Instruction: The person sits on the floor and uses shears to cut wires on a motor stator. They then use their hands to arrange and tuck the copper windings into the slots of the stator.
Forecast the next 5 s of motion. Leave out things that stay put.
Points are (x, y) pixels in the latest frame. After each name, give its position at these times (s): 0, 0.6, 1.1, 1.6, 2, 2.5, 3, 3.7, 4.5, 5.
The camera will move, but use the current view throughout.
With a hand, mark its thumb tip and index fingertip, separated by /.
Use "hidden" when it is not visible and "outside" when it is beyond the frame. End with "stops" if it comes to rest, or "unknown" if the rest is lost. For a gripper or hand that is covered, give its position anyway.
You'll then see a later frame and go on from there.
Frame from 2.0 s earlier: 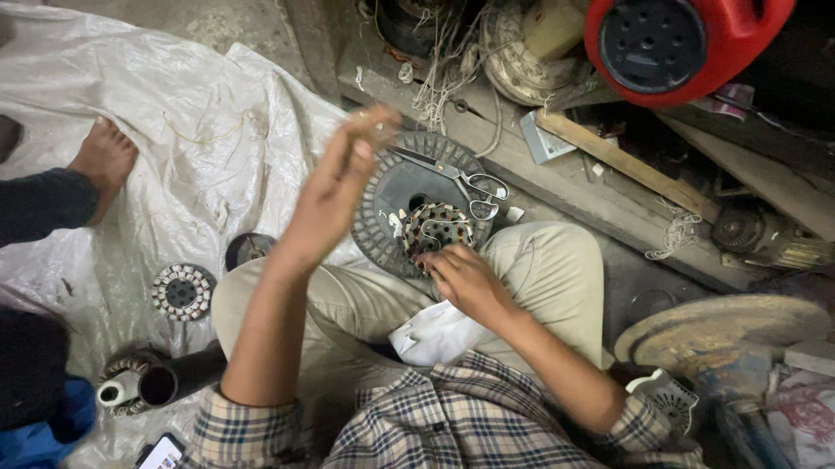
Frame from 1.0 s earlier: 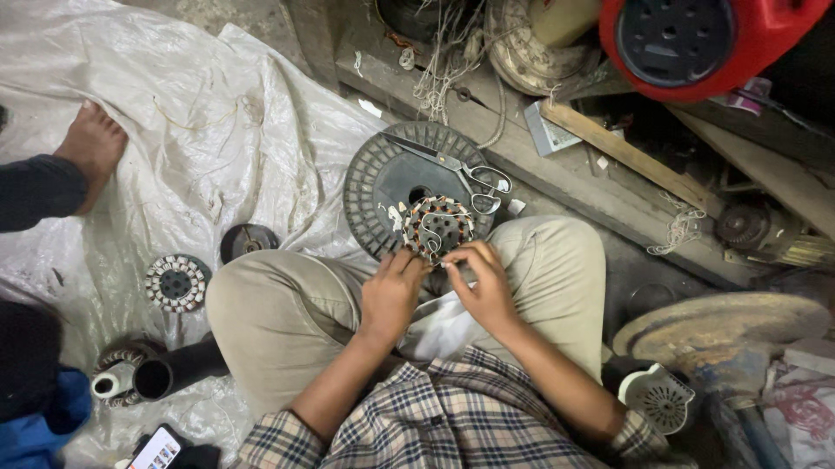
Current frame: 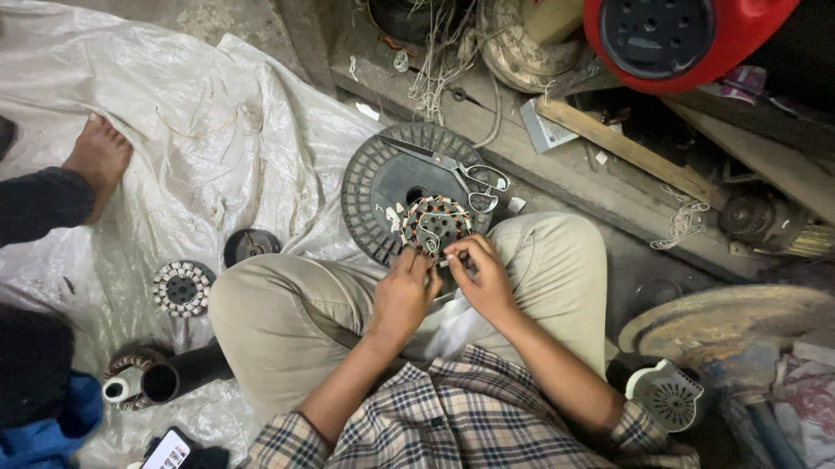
white binding string: (428, 238) (428, 237) (426, 236) (429, 248) (427, 245) (430, 244) (430, 242) (432, 279) (380, 216) (374, 216)
left hand: (436, 276)/(427, 268) (433, 269)/(424, 264) (424, 277)/(424, 270) (414, 301)/(411, 309) (411, 293)/(409, 275) (422, 272)/(421, 267) (421, 275)/(426, 268) (426, 270)/(425, 272) (375, 231)/(374, 214) (398, 256)/(400, 244)
right hand: (450, 258)/(449, 251) (448, 259)/(448, 252) (448, 257)/(445, 250) (438, 276)/(441, 262) (432, 274)/(441, 262) (436, 271)/(437, 266) (443, 270)/(442, 256) (430, 313)/(435, 309) (434, 277)/(421, 259) (429, 272)/(412, 253)

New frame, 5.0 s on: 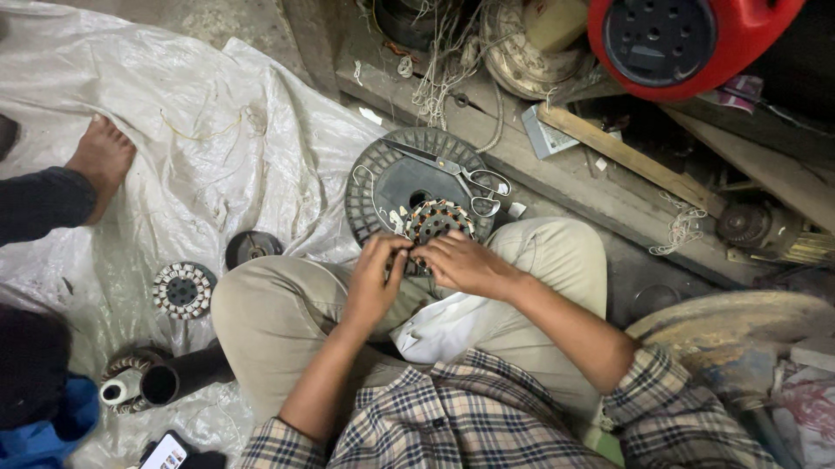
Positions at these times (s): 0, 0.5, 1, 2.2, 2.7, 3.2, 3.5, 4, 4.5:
white binding string: (380, 215) (389, 218) (407, 234) (418, 174) (428, 193) (430, 202) (431, 209) (434, 211) (412, 286)
left hand: (404, 254)/(406, 243) (431, 272)/(431, 270) (439, 279)/(414, 259) (362, 193)/(354, 138) (411, 262)/(408, 253) (428, 268)/(422, 267) (438, 288)/(413, 263) (432, 287)/(426, 279) (414, 267)/(418, 264)
right hand: (434, 271)/(417, 252) (458, 263)/(452, 251) (459, 274)/(453, 262) (443, 273)/(439, 263) (445, 245)/(448, 239) (454, 258)/(453, 251) (450, 283)/(450, 274) (452, 282)/(450, 272) (436, 300)/(435, 292)

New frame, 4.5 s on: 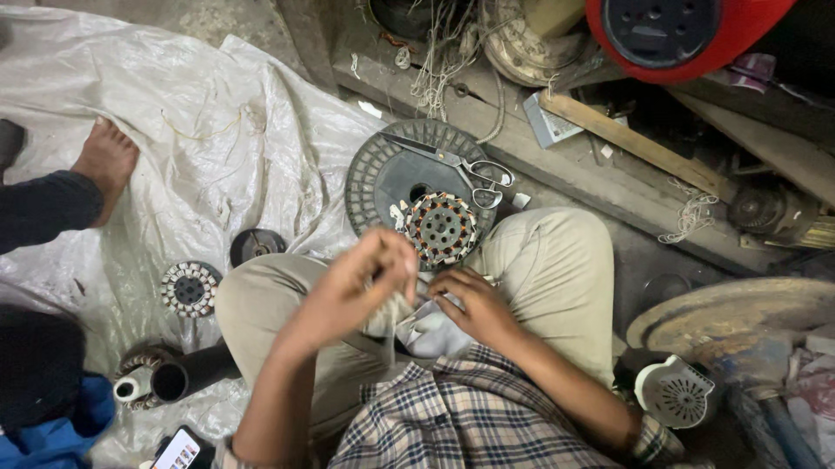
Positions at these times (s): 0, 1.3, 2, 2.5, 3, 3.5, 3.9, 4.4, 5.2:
white binding string: (407, 289) (440, 193) (433, 249) (416, 191) (414, 195) (414, 195) (414, 191) (426, 243) (395, 204)
left hand: (408, 270)/(412, 266) (428, 275)/(423, 267) (426, 242)/(437, 222) (392, 237)/(393, 219) (431, 267)/(425, 259) (421, 258)/(415, 253) (427, 275)/(434, 263) (431, 301)/(417, 299) (357, 221)/(363, 222)
right hand: (436, 300)/(434, 292) (456, 253)/(458, 247) (437, 317)/(429, 303) (434, 277)/(433, 269) (442, 241)/(443, 237) (439, 246)/(442, 240) (437, 246)/(440, 240) stops

